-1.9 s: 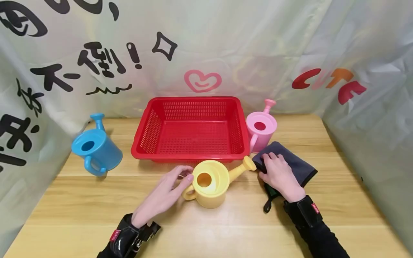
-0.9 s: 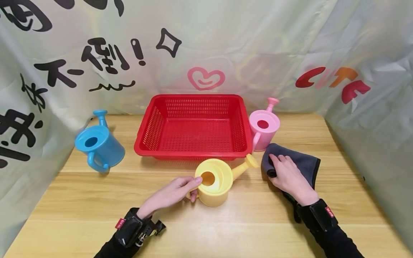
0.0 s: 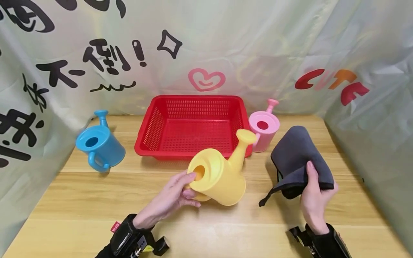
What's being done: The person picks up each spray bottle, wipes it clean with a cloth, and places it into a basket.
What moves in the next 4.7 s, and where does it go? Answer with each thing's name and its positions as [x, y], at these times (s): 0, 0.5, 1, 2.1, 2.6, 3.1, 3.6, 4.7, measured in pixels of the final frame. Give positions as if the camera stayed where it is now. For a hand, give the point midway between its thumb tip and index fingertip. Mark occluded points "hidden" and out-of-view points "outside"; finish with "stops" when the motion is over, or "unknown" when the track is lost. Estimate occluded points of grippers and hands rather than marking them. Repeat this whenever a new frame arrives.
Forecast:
yellow watering can: [218, 177] [223, 159] [218, 140] [220, 137] [216, 125] [213, 130] [215, 133] [212, 130]
dark gray cloth: [299, 161] [258, 152] [251, 137] [253, 138] [238, 148] [243, 144] [249, 137] [245, 140]
left hand: [204, 178] [208, 165] [210, 151] [215, 151] [210, 145] [204, 147] [206, 150] [203, 147]
right hand: [314, 161] [261, 155] [233, 152] [234, 154] [212, 174] [222, 169] [231, 156] [228, 164]

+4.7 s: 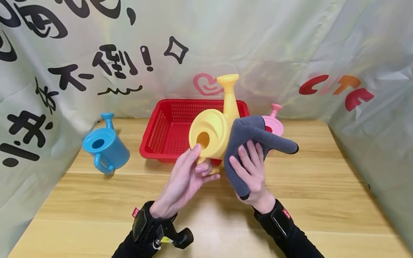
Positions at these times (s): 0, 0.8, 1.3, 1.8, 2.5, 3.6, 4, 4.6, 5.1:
yellow watering can: [217, 133] [220, 136] [223, 138] [219, 136] [223, 138] [212, 132] stops
dark gray cloth: [250, 142] [251, 145] [256, 137] [252, 145] [257, 139] [241, 150] stops
left hand: [208, 149] [215, 152] [216, 151] [214, 152] [216, 150] [201, 150] stops
right hand: [233, 166] [230, 172] [242, 156] [230, 171] [240, 160] [220, 179] stops

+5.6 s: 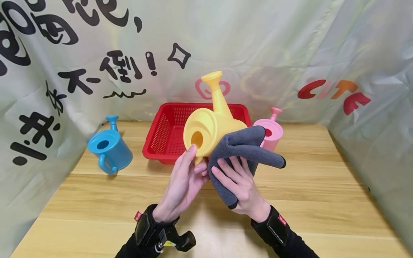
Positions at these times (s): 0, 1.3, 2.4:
yellow watering can: [213, 132] [219, 135] [222, 129]
dark gray cloth: [239, 152] [257, 147] [258, 155]
right hand: [220, 180] [259, 142] [269, 138]

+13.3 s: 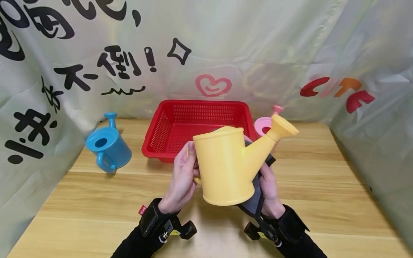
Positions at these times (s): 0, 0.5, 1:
yellow watering can: [224, 166] [227, 173] [227, 174]

